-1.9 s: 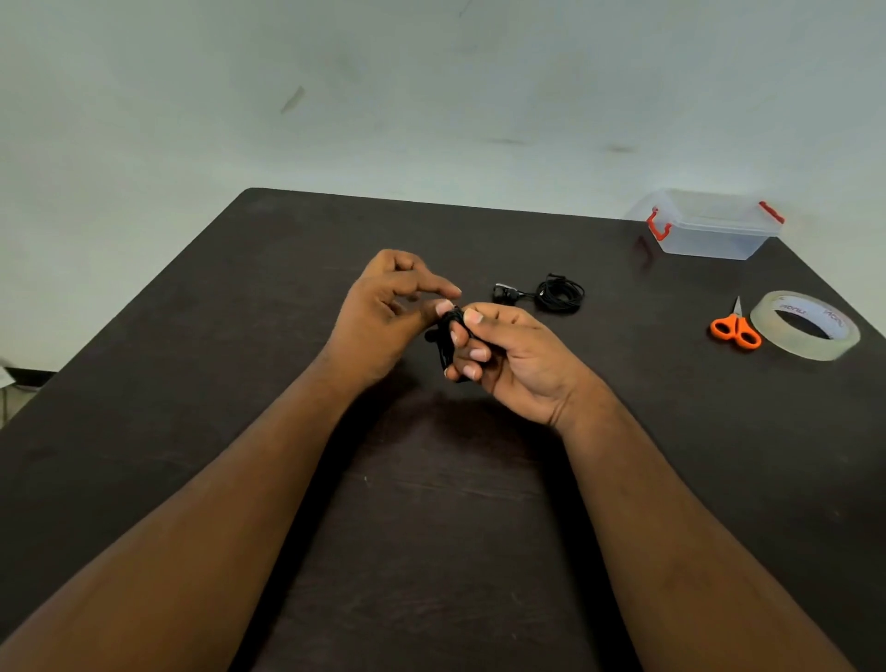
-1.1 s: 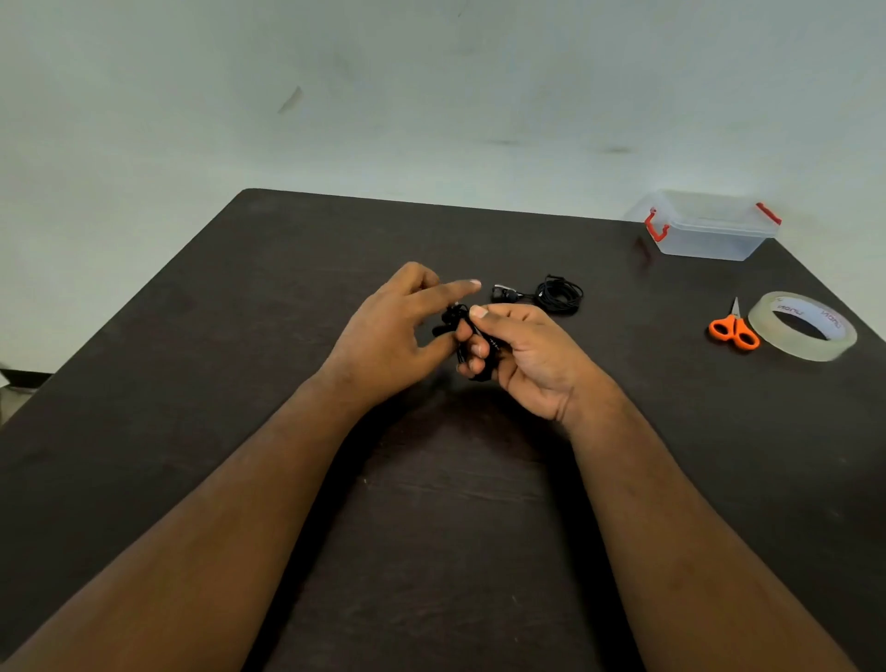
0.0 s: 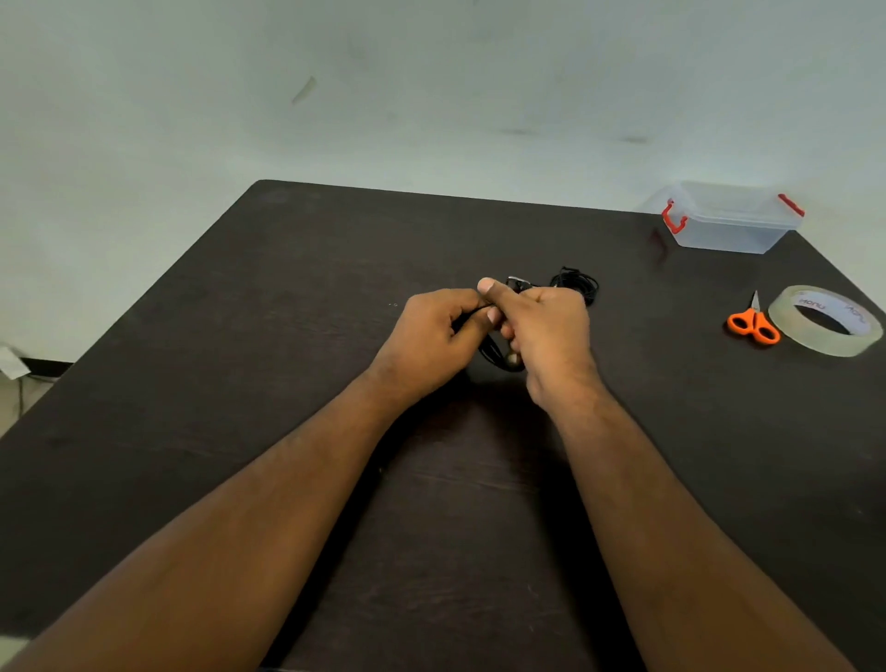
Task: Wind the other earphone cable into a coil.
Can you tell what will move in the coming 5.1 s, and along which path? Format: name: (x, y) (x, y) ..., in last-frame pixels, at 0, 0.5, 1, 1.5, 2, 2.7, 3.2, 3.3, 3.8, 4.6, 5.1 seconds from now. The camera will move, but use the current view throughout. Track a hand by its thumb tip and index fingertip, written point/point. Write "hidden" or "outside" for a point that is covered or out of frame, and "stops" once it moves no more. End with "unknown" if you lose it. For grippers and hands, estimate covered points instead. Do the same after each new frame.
black wired earphones: (490, 345) (479, 325) (473, 335) (480, 324) (471, 313) (467, 303) (465, 308) (465, 308) (467, 303) (469, 326) (465, 330)
left hand: (493, 308)/(500, 329) (472, 297)/(464, 327) (459, 291)/(463, 279) (462, 290)/(486, 288) (466, 300)/(478, 281) (466, 293)/(470, 284) (465, 296)/(471, 297) (468, 297)/(472, 297) (481, 315)/(475, 289) (453, 346)/(465, 308) (472, 352)/(473, 302)
right hand: (488, 275)/(495, 317) (492, 301)/(481, 288) (477, 310)/(465, 296) (488, 297)/(476, 276) (481, 291)/(477, 281) (477, 279)/(475, 279) (481, 289)/(471, 281) (482, 289)/(473, 278) (485, 286)/(475, 275) (480, 339)/(466, 327) (476, 335)/(467, 313)

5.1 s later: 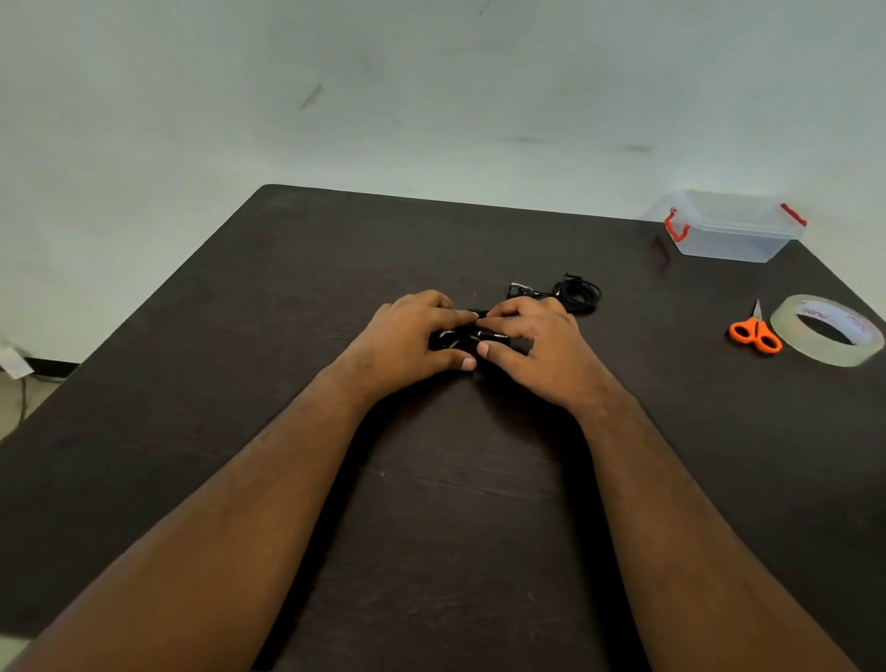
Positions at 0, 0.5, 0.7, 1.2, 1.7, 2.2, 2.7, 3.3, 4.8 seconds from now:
black wired earphones: (468, 335) (478, 334) (478, 333) (477, 356) (477, 346) (477, 334) (479, 330) (471, 351) (472, 354)
left hand: (474, 358)/(476, 308) (468, 340)/(478, 326) (470, 323)/(472, 331) (481, 350)/(454, 356) (479, 330)/(466, 346) (483, 319)/(476, 332) (480, 332)/(476, 327) (474, 328)/(462, 326) (451, 295)/(461, 293)
right hand: (479, 341)/(470, 318) (478, 343)/(477, 341) (481, 324)/(476, 324) (476, 324)/(467, 329) (479, 310)/(470, 315) (486, 301)/(476, 307) (494, 303)/(488, 308) (478, 322)/(471, 326) (505, 294)/(499, 315)

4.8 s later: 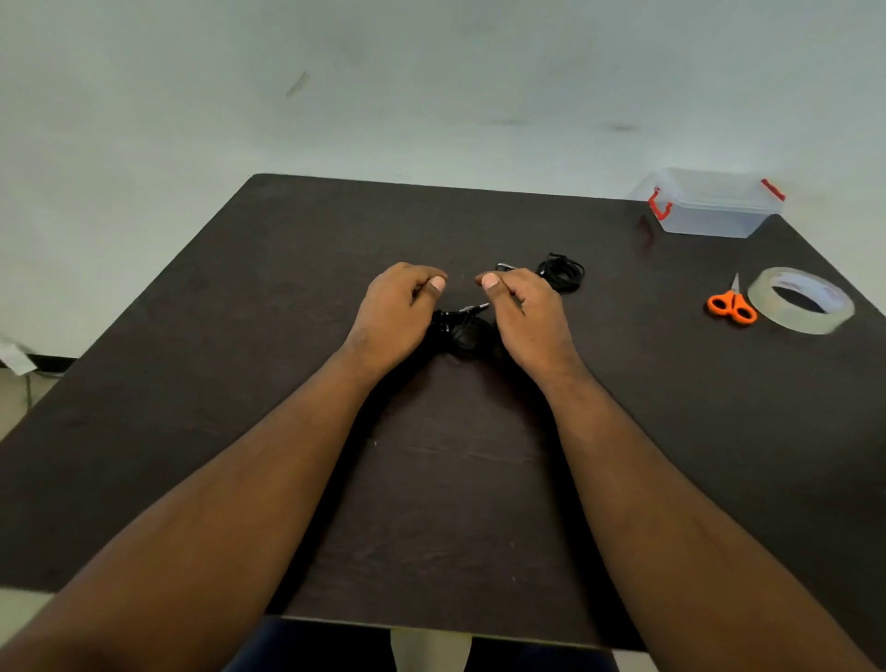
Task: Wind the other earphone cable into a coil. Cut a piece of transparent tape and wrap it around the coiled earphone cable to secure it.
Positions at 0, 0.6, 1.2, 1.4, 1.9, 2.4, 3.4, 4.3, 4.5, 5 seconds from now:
roll of transparent tape: (800, 299) (800, 299) (800, 299) (800, 299) (800, 299) (790, 287) (617, 310) (606, 322) stops
left hand: (437, 275)/(447, 274) (709, 298)/(702, 281) (732, 324)/(729, 304) (730, 321)/(726, 306) (728, 315)/(724, 306) (793, 341)/(753, 250) (605, 318)/(607, 294) (585, 339)/(600, 320) (584, 341)/(606, 321) (581, 337)/(610, 321)
right hand: (489, 273)/(485, 295) (791, 310)/(783, 297) (821, 337)/(819, 285) (857, 339)/(843, 286) (860, 326)/(825, 296) (780, 322)/(770, 296) (618, 330)/(607, 307) (614, 351)/(607, 320) (615, 355)/(609, 324) (618, 355)/(616, 323)

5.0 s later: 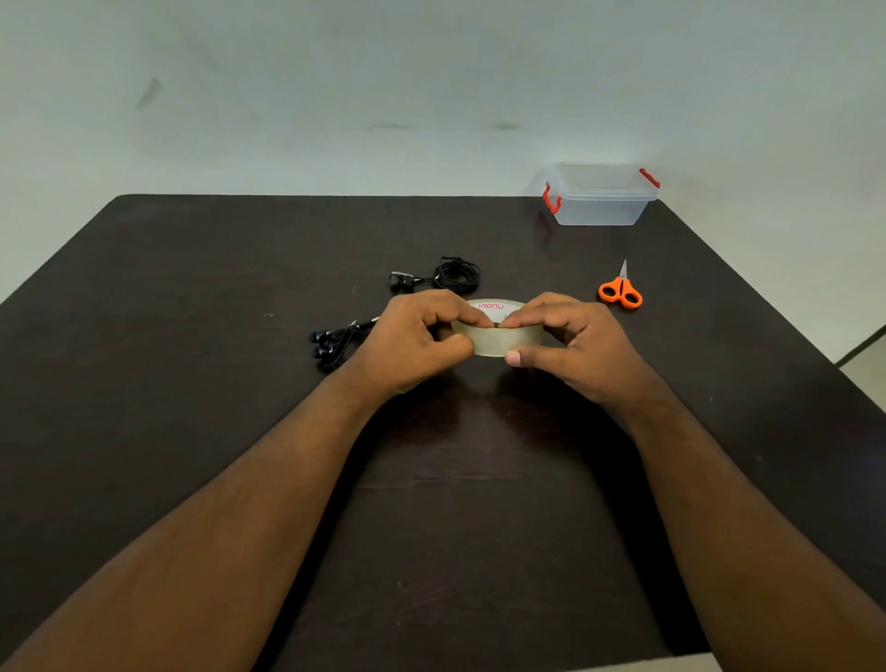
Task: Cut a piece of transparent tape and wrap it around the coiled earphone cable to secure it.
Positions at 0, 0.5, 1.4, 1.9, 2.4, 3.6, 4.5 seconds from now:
roll of transparent tape: (496, 327) (494, 327) (498, 320) (518, 298) (508, 303) (585, 321) (583, 318)
left hand: (468, 342)/(493, 322) (477, 343)/(491, 327) (477, 332)/(486, 314) (483, 317)/(488, 305) (469, 326)/(472, 332) (457, 353)/(460, 360) (448, 342)/(467, 351)
right hand: (507, 355)/(500, 324) (503, 359)/(496, 324) (503, 355)/(498, 322) (501, 338)/(501, 317) (497, 344)/(494, 323) (579, 355)/(577, 337) (631, 272)/(625, 275)

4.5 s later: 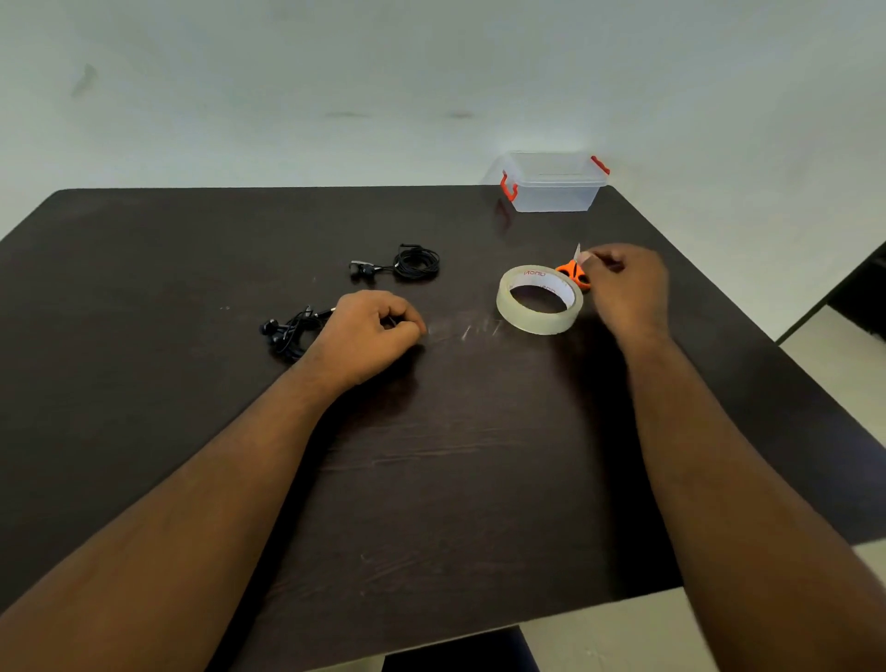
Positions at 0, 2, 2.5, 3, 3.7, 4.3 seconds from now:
orange-handled scissors: (574, 270) hidden hidden (483, 278) (453, 389) (453, 389)
piece of transparent tape: hidden hidden (451, 329) (417, 310) (431, 301) (363, 288)
left hand: (407, 327)/(427, 334) (428, 326)/(421, 331) (427, 328)/(421, 329) (414, 312)/(407, 323) (419, 310)/(417, 314) (304, 275)/(300, 276)

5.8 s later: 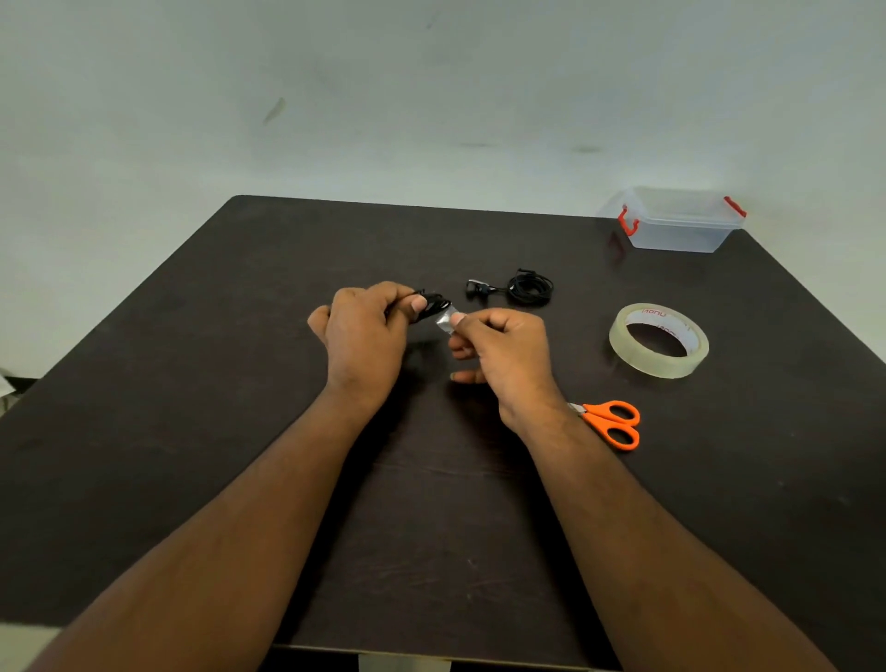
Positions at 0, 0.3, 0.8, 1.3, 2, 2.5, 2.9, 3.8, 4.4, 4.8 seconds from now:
black wired earphones: (426, 305) (440, 322) (454, 321) (447, 326) (441, 330) (438, 333) (444, 346) (444, 346) (441, 349) (444, 343)
piece of transparent tape: (447, 321) (435, 330) (443, 328) (444, 328) (440, 321) (432, 324) (439, 318) (453, 303) (451, 301) (442, 283)
left hand: (417, 291)/(419, 301) (428, 301)/(437, 302) (436, 301)/(439, 296) (442, 308)/(447, 288) (435, 314)/(436, 303) (430, 297)/(438, 299) (417, 320)/(449, 323) (443, 316)/(458, 312) (451, 306)/(459, 310) (442, 298)/(448, 299)
right hand: (452, 313)/(448, 332) (445, 319)/(439, 337) (446, 311)/(441, 333) (441, 310)/(439, 322) (442, 313)/(435, 325) (435, 325)/(426, 315) (449, 301)/(459, 292) (500, 262)/(488, 265) (442, 327)/(459, 311) (443, 325)/(455, 306)

